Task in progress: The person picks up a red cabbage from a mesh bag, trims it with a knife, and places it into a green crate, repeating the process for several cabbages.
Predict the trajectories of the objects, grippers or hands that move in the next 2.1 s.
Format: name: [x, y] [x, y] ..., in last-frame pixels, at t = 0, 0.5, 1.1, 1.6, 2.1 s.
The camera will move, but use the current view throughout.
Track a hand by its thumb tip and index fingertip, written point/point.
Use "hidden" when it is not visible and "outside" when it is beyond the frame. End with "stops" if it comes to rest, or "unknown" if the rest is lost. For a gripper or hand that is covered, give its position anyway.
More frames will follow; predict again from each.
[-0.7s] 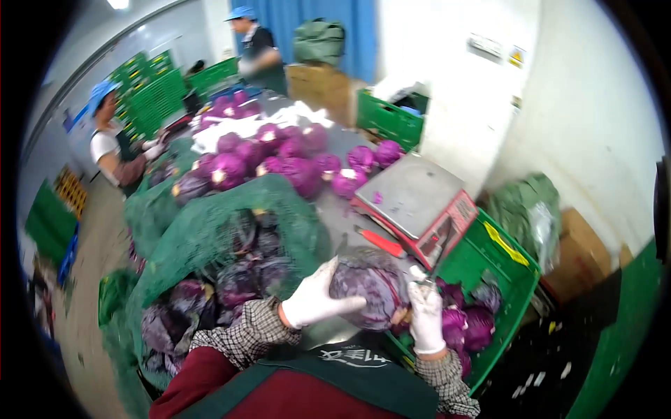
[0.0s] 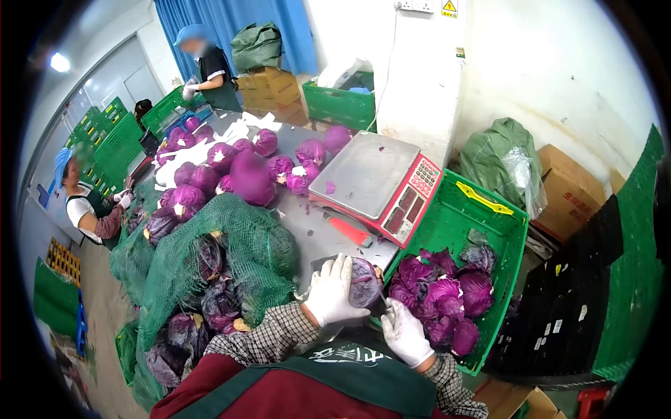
red cabbage: [356, 283] [358, 279] [336, 288] [352, 288] [341, 282]
small knife: [386, 304] [386, 297] [371, 284] [393, 274] [461, 289]
outer cabbage leaf: hidden hidden [369, 268] [390, 266] [448, 247]
left hand: [365, 313]/[346, 257] [368, 306]/[355, 257] [340, 313]/[319, 265] [339, 312]/[314, 268] [339, 309]/[330, 263]
right hand: [386, 317]/[391, 300] [388, 313]/[393, 311] [366, 301]/[368, 275] [377, 294]/[384, 277] [448, 293]/[458, 284]

